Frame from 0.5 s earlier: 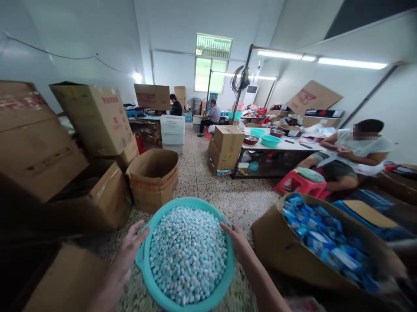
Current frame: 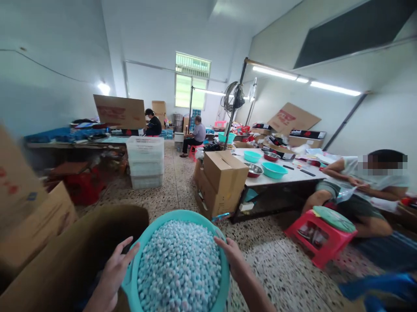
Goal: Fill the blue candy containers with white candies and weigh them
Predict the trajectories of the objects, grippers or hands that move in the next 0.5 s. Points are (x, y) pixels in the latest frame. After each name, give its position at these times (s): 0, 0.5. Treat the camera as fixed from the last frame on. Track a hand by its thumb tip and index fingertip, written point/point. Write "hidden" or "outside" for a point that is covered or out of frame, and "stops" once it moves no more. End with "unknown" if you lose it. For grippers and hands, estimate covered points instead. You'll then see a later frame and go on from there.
turquoise basket of white and blue candies: (179, 266) (180, 156)
left hand: (140, 241)/(133, 238) (168, 150)/(164, 153)
right hand: (214, 237)/(215, 241) (192, 150)/(193, 154)

